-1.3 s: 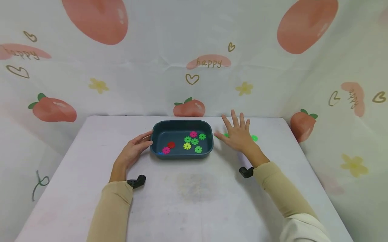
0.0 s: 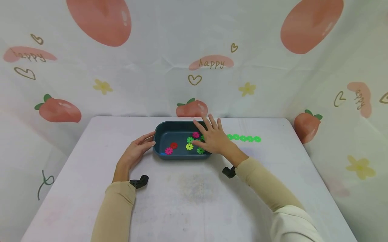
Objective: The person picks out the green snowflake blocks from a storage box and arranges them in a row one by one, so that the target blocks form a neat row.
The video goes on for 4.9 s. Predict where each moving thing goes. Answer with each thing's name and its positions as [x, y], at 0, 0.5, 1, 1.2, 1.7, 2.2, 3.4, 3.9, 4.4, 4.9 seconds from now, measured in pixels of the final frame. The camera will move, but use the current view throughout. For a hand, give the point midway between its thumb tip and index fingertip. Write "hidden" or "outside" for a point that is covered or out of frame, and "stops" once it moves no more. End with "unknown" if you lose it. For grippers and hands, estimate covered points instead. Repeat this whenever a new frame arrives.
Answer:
right hand: [191, 132] [182, 132] [180, 131] [181, 132] [184, 135] [186, 137] stops

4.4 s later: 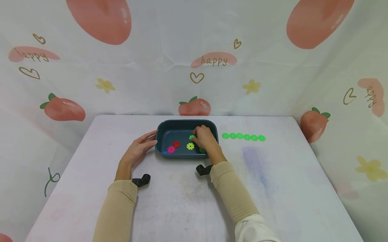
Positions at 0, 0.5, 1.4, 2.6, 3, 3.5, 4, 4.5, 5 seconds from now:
green snowflake block: [192, 137] [191, 137] [202, 128] [229, 134] [244, 135] [256, 136] [269, 136] stops
right hand: [190, 138] [189, 138] [200, 128] [229, 134] [244, 135] [259, 136] [271, 135] [273, 137] [273, 138]

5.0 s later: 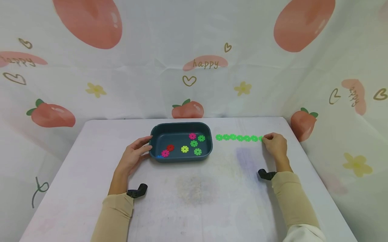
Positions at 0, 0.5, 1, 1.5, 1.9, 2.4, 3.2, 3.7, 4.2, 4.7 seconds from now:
right hand: [265, 138] [259, 131] [246, 124] [237, 124] [228, 125] unknown

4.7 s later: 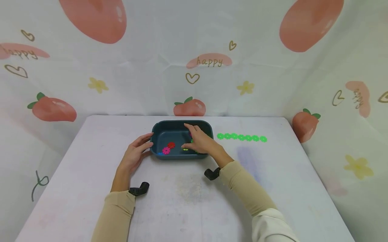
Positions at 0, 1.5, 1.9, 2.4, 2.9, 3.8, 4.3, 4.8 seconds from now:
green snowflake block: [192, 141] [181, 141] [181, 140] [178, 134] [185, 127] [202, 123] [214, 120] [226, 122]
right hand: [181, 136] [178, 141] [177, 141] [176, 135] [183, 127] [201, 122] [212, 118] [226, 120]

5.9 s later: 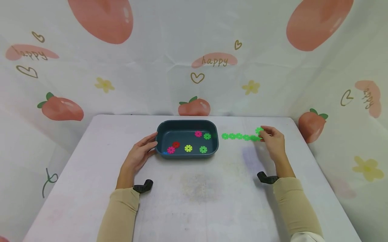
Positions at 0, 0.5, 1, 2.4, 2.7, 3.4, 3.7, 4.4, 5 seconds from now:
green snowflake block: [259, 131] [270, 132] [276, 138] hidden hidden [277, 140] stops
right hand: [261, 129] [272, 130] [279, 136] [272, 126] [264, 123] [244, 124] [238, 124] [226, 127] [210, 131]

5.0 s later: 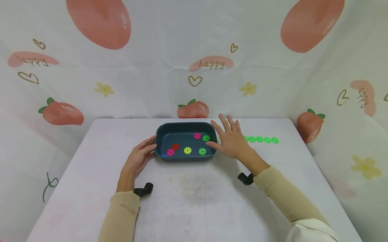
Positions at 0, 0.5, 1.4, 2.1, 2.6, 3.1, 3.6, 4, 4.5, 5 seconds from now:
green snowflake block: [202, 151] [202, 151] [202, 151] [193, 145] [187, 141] [186, 142] [186, 142] [186, 142] [187, 132] [197, 126]
right hand: [209, 133] [197, 134] [190, 140] [187, 142] [181, 136] [181, 138] [183, 142] [183, 142] [185, 131] [195, 126]

